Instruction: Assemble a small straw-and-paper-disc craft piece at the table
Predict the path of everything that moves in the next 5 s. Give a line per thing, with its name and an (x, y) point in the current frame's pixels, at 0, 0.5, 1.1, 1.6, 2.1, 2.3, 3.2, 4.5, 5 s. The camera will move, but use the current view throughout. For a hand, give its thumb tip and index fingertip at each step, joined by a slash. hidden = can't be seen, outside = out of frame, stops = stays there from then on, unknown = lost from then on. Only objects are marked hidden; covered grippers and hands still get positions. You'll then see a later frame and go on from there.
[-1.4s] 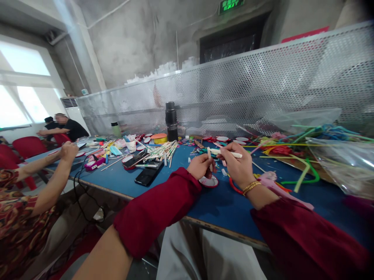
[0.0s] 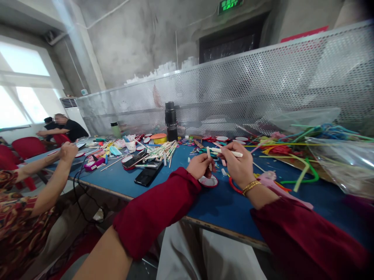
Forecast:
short pale straw stick: (209, 154) (208, 154) (208, 154) (208, 154) (209, 154) (209, 154) (200, 148) (205, 151) (206, 152)
left hand: (212, 158)/(213, 164) (213, 158)/(214, 163) (212, 158)/(213, 163) (213, 158)/(213, 163) (213, 159)/(214, 164) (214, 159)/(214, 164) (203, 152)/(206, 159) (208, 157)/(210, 165) (209, 157)/(211, 165)

